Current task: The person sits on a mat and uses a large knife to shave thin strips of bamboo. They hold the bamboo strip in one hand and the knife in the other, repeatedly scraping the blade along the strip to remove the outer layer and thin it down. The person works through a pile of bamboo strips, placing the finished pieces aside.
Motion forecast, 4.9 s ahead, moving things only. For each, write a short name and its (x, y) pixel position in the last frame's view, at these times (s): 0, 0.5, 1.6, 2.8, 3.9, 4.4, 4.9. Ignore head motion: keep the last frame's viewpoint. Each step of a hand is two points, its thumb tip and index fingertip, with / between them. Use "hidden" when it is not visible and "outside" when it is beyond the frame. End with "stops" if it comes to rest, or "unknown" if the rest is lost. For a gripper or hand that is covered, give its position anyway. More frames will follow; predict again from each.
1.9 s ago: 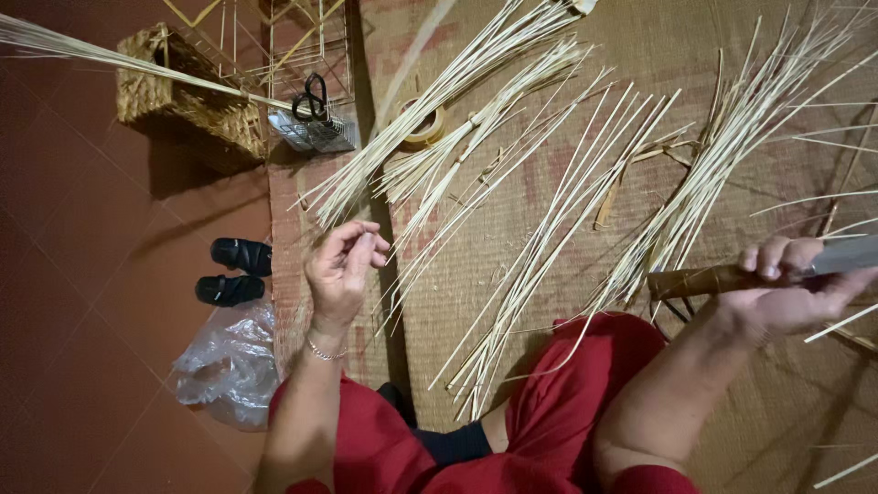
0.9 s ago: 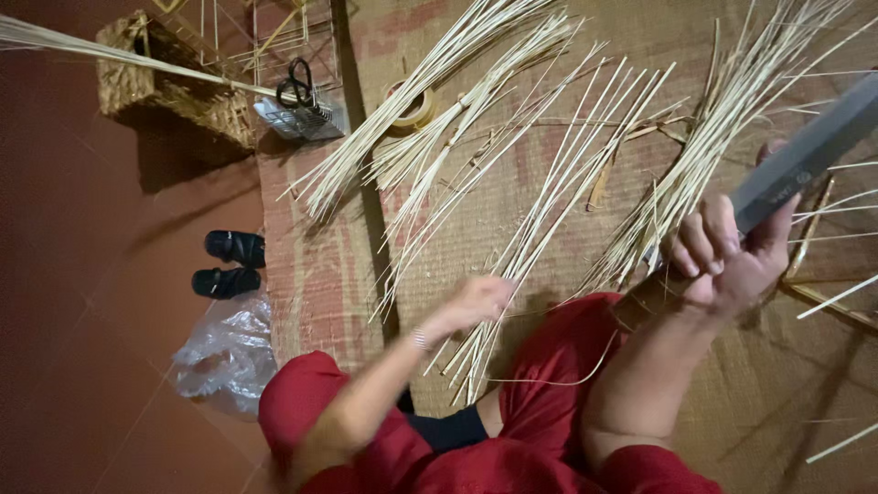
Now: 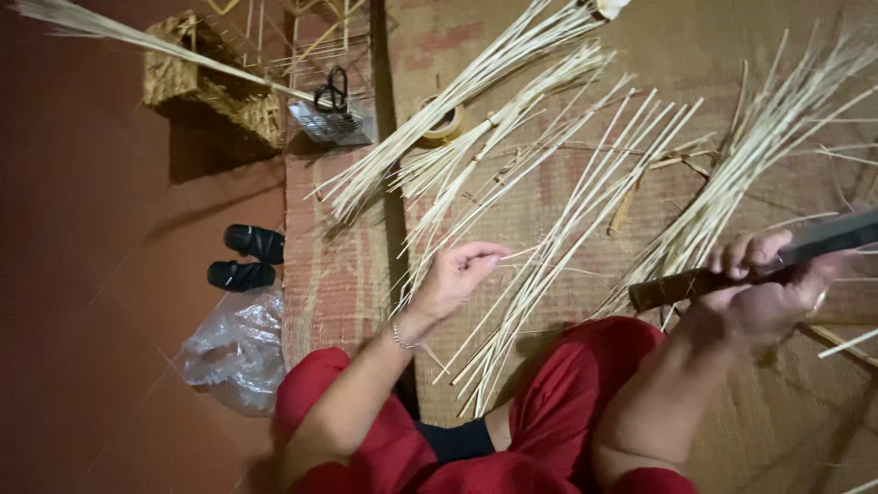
large knife with wooden handle: (775, 258) (739, 252) (533, 235) (749, 241) (635, 224) (613, 225) (594, 226)
thin flexible bamboo strip: (505, 257) (391, 215) (378, 231) (231, 195) (503, 223) (507, 231) (507, 230)
left hand: (498, 259)/(510, 247) (381, 226)/(387, 227) (359, 210)/(360, 208) (233, 201)/(230, 195) (400, 257)/(402, 252) (426, 272)/(434, 256) (440, 261)/(450, 263)
right hand: (855, 270)/(769, 273) (811, 242)/(775, 217) (545, 216)/(520, 207) (794, 240)/(821, 217) (664, 193)/(614, 183) (635, 193)/(587, 194) (609, 195)/(568, 190)

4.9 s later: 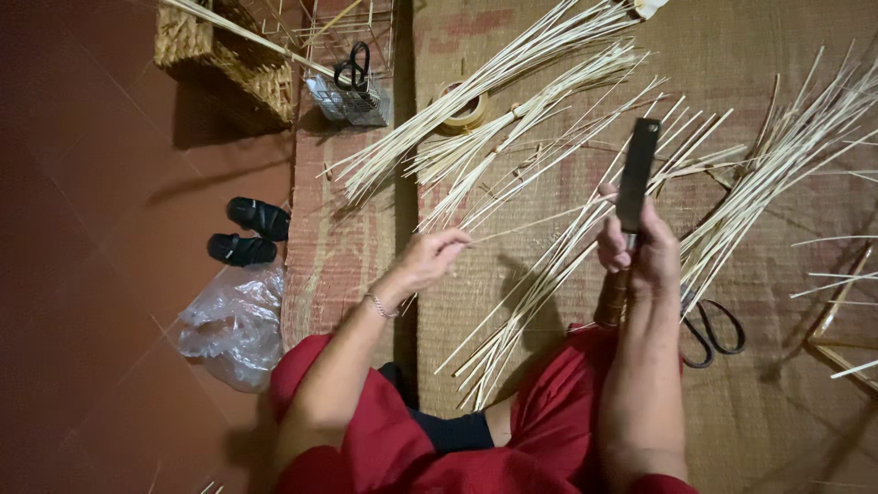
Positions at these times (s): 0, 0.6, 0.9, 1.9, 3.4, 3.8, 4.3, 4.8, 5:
large knife with wooden handle: (628, 226) (708, 224) (708, 221) (712, 217) (715, 210) (717, 212) (725, 219) stops
thin flexible bamboo strip: (535, 222) (533, 170) (521, 171) hidden hidden hidden hidden hidden hidden
loose bunch of bamboo strips: (560, 258) (560, 258) (560, 258) (560, 258) (560, 258) (560, 258) (582, 250) (592, 255) (593, 251)
left hand: (463, 248)/(473, 251) (511, 183)/(513, 180) (508, 182)/(509, 173) (545, 217)/(540, 223) (580, 137)/(590, 129) (602, 197)/(596, 204) (605, 223)/(603, 219) (613, 230)/(602, 232) (604, 219)/(599, 226)
right hand: (650, 195)/(605, 187) (747, 203)/(704, 185) (751, 198)/(709, 181) (752, 192)/(717, 179) (749, 195)/(715, 185) (760, 195)/(706, 216) (771, 197)/(731, 177) (765, 199)/(721, 202) (772, 202)/(724, 214)

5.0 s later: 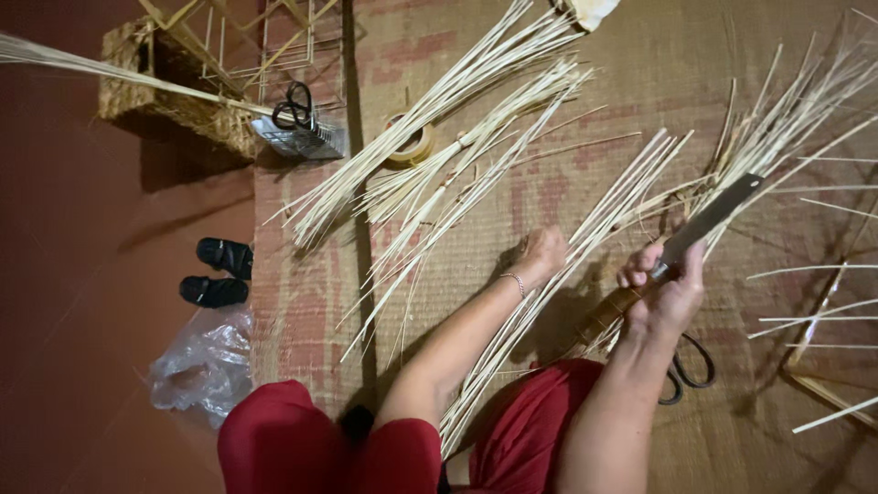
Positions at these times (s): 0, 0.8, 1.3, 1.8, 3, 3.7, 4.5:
large knife with wooden handle: (667, 258) (649, 251) (623, 250) (675, 255) (641, 251) (491, 287) (491, 291)
long pale bamboo strip: hidden (555, 205) (472, 229) (470, 208) hidden hidden hidden
long pale bamboo strip: hidden hidden hidden hidden (514, 237) (388, 274) (294, 295)
loose bunch of bamboo strips: (556, 274) (547, 290) stops
left hand: (562, 243)/(559, 249) (543, 203)/(550, 209) (473, 233)/(477, 235) (482, 210)/(483, 206) (519, 230)/(531, 227) (416, 270)/(419, 256) (361, 265)/(365, 264)
right hand: (712, 239)/(665, 252) (682, 229)/(648, 200) (651, 223)/(621, 197) (717, 239)/(685, 208) (666, 221)/(640, 208) (491, 266)/(462, 244) (499, 267)/(468, 238)

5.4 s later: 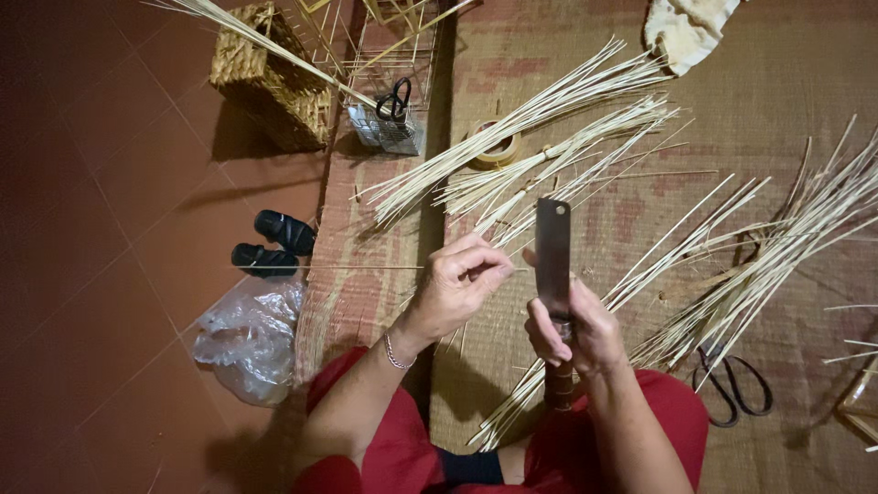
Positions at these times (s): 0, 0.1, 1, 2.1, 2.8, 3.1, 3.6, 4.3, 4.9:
large knife with wooden handle: (554, 302) (551, 306) (552, 311) stops
long pale bamboo strip: (377, 268) (376, 269) (389, 284) (370, 280) (377, 277) (363, 264) (374, 269) (374, 275) (385, 285)
right hand: (579, 281)/(524, 251) (575, 282)/(522, 259) (578, 286)/(522, 263) (569, 284)/(523, 270) (571, 286)/(529, 283) (566, 287)/(525, 277) (563, 288)/(525, 279) (566, 277)/(516, 276) (564, 278)/(527, 284)

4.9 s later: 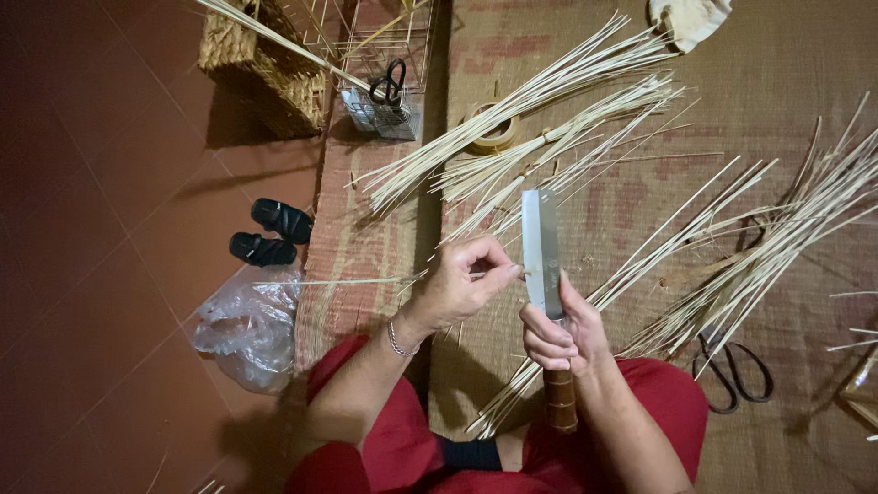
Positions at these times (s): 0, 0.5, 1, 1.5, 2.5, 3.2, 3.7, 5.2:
large knife with wooden handle: (547, 307) (544, 306) (550, 304) (549, 300) (547, 293) (541, 296) (565, 391) (741, 367)
long pale bamboo strip: (384, 280) (393, 288) (393, 278) (394, 282) (392, 286) (407, 288) (440, 308) (522, 405)
left hand: (515, 269)/(508, 273) (519, 269)/(514, 273) (515, 267)/(507, 272) (517, 264)/(507, 269) (512, 265)/(509, 267) (517, 266)/(512, 268) (507, 380)/(503, 372) (520, 412)/(522, 407)
right hand: (566, 272)/(529, 279) (568, 274)/(531, 277) (570, 267)/(520, 272) (571, 261)/(527, 281) (569, 261)/(520, 264) (562, 267)/(528, 263) (596, 364)/(546, 360) (808, 340)/(717, 321)

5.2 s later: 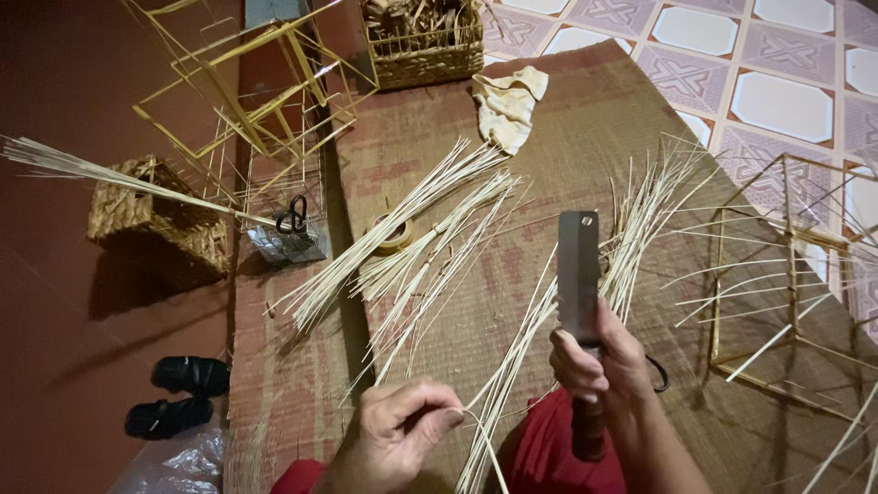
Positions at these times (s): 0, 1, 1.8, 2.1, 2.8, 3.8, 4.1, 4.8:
large knife with wooden handle: (582, 329) (598, 264) (474, 353) (475, 347) (484, 318) (463, 335) (470, 336) (477, 339)
long pale bamboo strip: (460, 409) (439, 349) (451, 337) (451, 332) (433, 336) (448, 325) (451, 325) (445, 341)
left hand: (459, 414)/(460, 411) (434, 350)/(437, 353) (444, 338)/(432, 344) (444, 336)/(435, 343) (424, 342)/(423, 343) (440, 328)/(435, 332) (442, 334)/(441, 335) (446, 342)/(446, 341)
right hand: (605, 300)/(559, 305) (623, 235)/(594, 245) (477, 331)/(454, 334) (478, 322)/(458, 331) (485, 292)/(474, 302) (463, 319)/(453, 326) (472, 318)/(457, 324) (472, 315)/(465, 329)

